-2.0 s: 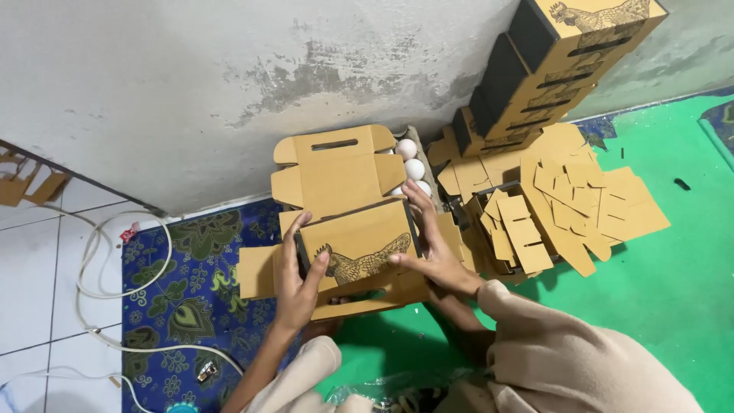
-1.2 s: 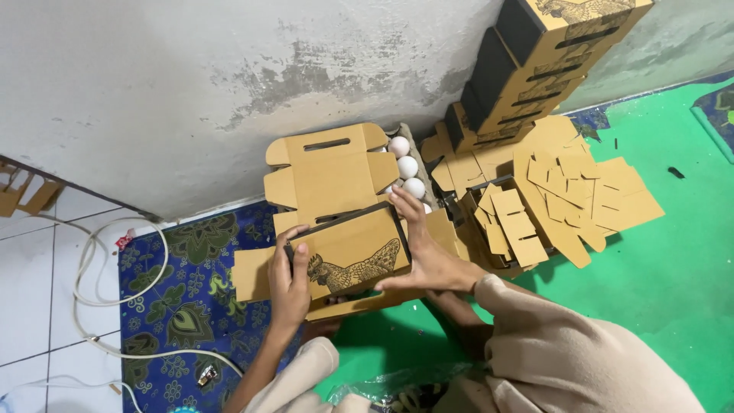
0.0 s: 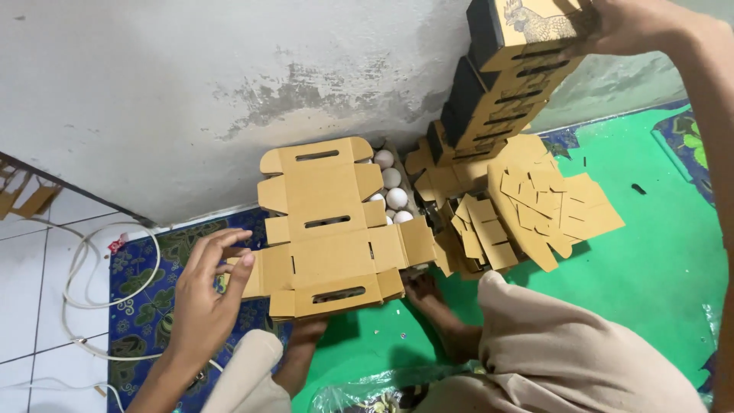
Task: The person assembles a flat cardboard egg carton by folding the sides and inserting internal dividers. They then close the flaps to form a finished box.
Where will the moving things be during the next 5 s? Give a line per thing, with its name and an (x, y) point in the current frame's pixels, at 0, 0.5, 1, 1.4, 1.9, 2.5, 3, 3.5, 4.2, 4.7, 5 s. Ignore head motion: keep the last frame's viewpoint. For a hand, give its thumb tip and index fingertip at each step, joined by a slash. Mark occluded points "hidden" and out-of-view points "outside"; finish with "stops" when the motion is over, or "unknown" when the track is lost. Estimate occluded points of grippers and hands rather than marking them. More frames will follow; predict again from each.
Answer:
folded cardboard box with chicken print: (533, 28) (539, 26) (547, 24) (556, 23) stops
die-cut cardboard carton blank: (328, 227) (328, 227) (328, 227) (328, 227) (327, 228) (332, 232) (340, 218) (351, 214) stops
stack of flat cardboard carton blanks: (329, 233) (329, 233) (329, 233) (329, 233) (329, 233) (333, 238) (342, 225) (352, 221) hidden hidden hidden
left hand: (248, 256)/(252, 234) (243, 241)/(245, 230) (229, 253)/(220, 236) (229, 282)/(215, 264) (248, 269)/(227, 269) (259, 279)/(255, 275) (269, 261)/(265, 257) (282, 253)/(271, 244) (273, 265)/(249, 244) (282, 253)/(276, 235) (291, 258)/(294, 237)

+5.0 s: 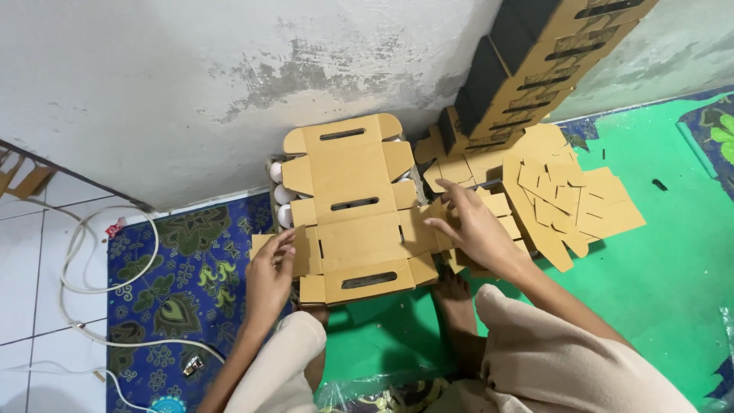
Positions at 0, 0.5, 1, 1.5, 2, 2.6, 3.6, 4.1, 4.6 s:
left hand: (290, 252)/(294, 230) (308, 264)/(310, 246) (314, 276)/(308, 255) (310, 267)/(294, 237) (308, 266)/(284, 227) (294, 247)/(287, 230) (311, 243)/(288, 213) (284, 232)/(281, 221) (294, 235)/(286, 221)
right hand: (428, 222)/(440, 182) (416, 247)/(402, 225) (414, 234)/(407, 225) (408, 242)/(405, 226) (413, 237)/(413, 200) (415, 240)/(417, 202) (413, 223)/(419, 207) (410, 250)/(422, 209) (419, 210)/(418, 208)

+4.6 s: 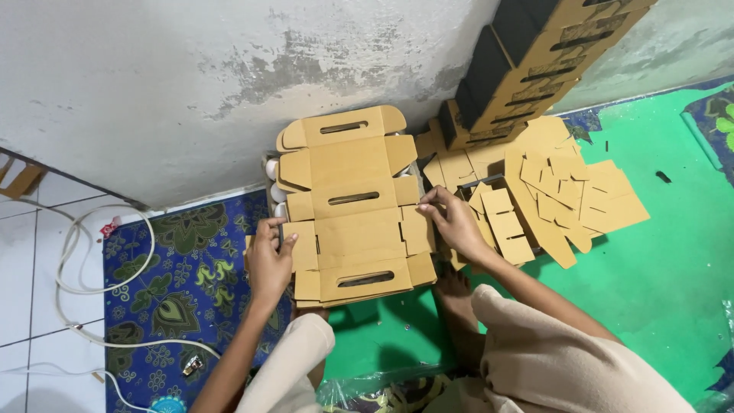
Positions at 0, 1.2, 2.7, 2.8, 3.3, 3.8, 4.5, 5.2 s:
left hand: (291, 234)/(283, 220) (301, 241)/(280, 217) (273, 271)/(300, 250) (280, 267)/(298, 250) (313, 266)/(315, 251) (320, 261)/(316, 252) (337, 262)/(349, 236) (355, 276)/(328, 229)
right hand: (419, 207)/(418, 205) (415, 211)/(419, 203) (443, 279)/(410, 260) (441, 281)/(411, 262) (411, 252)/(406, 253) (410, 231)/(412, 227) (383, 248)/(381, 234) (375, 264)/(381, 240)

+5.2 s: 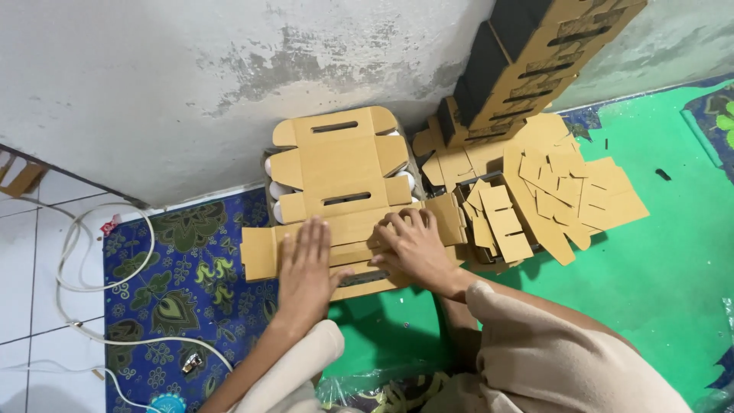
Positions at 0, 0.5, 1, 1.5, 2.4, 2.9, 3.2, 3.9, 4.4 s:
left hand: (355, 272)/(328, 226) (352, 276)/(325, 230) (375, 287)/(359, 235) (372, 282)/(356, 231) (380, 290)/(370, 241) (349, 270)/(313, 228) (378, 288)/(361, 238) (379, 288)/(365, 236) (355, 273)/(326, 227)

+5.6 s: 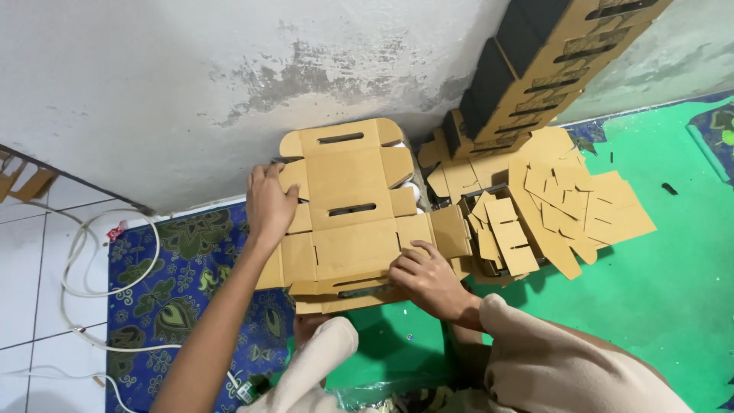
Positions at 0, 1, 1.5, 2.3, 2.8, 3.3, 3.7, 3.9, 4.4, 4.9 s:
die-cut cardboard carton blank: (351, 213) (351, 222) (349, 241) stops
left hand: (296, 186)/(281, 167) (282, 221)/(294, 199) (277, 241)/(304, 238) (363, 244)/(340, 211) (375, 237)/(362, 202) (326, 231)/(295, 208) (349, 242)/(331, 211) (317, 244)/(290, 218) (345, 253)/(329, 220) (373, 268)/(352, 227)
right hand: (389, 274)/(395, 278) (376, 299)/(388, 278) (381, 240)/(370, 215) (370, 261)/(362, 215) stops

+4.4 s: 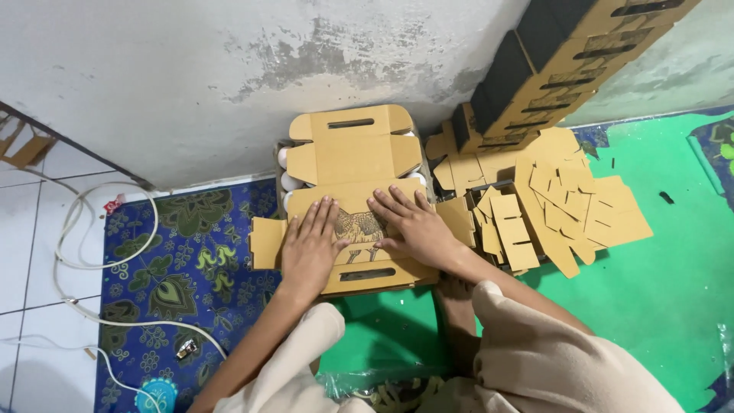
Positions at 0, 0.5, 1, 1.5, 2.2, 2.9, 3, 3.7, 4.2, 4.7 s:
die-cut cardboard carton blank: (360, 228) (361, 227) (359, 225) (357, 227) (359, 204) (357, 210) (356, 200) (350, 140) (354, 138) (364, 159)
left hand: (351, 237)/(337, 203) (378, 253)/(359, 212) (316, 232)/(284, 208) (273, 217)/(268, 199) (323, 286)/(326, 282) (296, 218)/(296, 207) (297, 217)/(287, 197) (323, 183)/(293, 143) (300, 157)/(264, 136) (288, 187)/(252, 151)
right hand: (374, 246)/(369, 201) (374, 247)/(368, 201) (400, 251)/(413, 190) (410, 253)/(380, 238) (405, 200)/(402, 193) (416, 218)/(416, 199) (417, 204)/(419, 182) (386, 185)/(378, 136) (406, 151)/(436, 108) (428, 168)/(463, 114)

